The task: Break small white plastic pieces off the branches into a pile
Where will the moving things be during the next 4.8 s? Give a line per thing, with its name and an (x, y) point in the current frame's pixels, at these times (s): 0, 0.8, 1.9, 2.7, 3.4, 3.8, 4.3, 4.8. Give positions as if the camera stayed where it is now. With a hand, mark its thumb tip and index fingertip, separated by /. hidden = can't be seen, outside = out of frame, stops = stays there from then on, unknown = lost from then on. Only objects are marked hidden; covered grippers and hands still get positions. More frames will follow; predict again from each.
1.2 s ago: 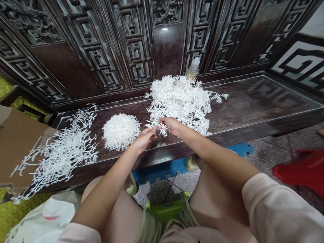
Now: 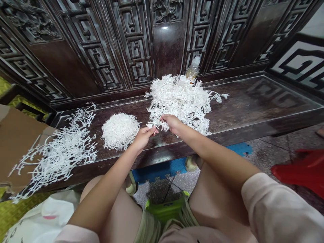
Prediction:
white plastic branch: (159, 124) (159, 122) (157, 124) (154, 127) (168, 117) (156, 124) (156, 122) (156, 121)
left hand: (157, 127)/(158, 133) (131, 125)/(127, 127) (164, 131)/(163, 131) (166, 133)/(165, 144) (159, 134)/(157, 142) (127, 123)/(121, 130) (131, 126)/(122, 121) (152, 125)/(157, 133)
right hand: (162, 116)/(162, 119) (162, 113)/(161, 117) (160, 116)/(160, 121) (159, 115)/(158, 121) (175, 104)/(173, 110) (159, 114)/(158, 120) stops

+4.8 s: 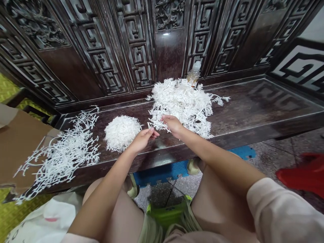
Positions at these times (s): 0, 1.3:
white plastic branch: (158, 124) (165, 120)
left hand: (155, 128)/(159, 135) (133, 125)/(130, 125)
right hand: (163, 115)/(161, 121) (171, 109)/(169, 113)

